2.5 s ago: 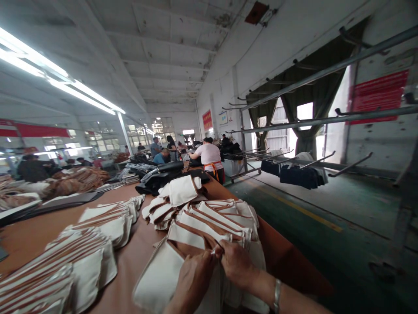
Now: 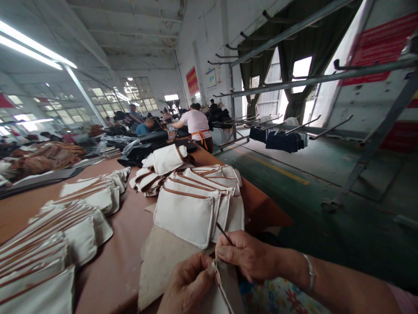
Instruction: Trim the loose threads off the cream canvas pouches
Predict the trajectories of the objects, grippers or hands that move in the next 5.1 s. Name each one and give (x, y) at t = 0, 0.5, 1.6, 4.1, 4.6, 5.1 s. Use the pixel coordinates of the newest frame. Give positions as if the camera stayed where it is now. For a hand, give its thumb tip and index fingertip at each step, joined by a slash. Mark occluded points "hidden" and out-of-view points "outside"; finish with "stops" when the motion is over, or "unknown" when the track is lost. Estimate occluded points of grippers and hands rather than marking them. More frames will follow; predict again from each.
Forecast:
small dark thread snips: (227, 238) (227, 239) hidden hidden (244, 230) (237, 242)
left hand: (217, 267)/(214, 281) (215, 267)/(212, 276) (211, 253)/(215, 278) unknown
right hand: (217, 255)/(223, 263) (221, 271)/(218, 266) (226, 270)/(228, 275) (171, 143)/(167, 151) (165, 144)/(154, 154) (232, 282)/(233, 272)

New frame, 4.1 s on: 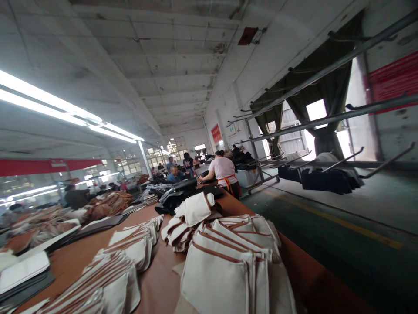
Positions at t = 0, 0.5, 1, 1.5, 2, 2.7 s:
right hand: (210, 204)/(207, 211) (205, 203)/(198, 213) outside outside outside outside

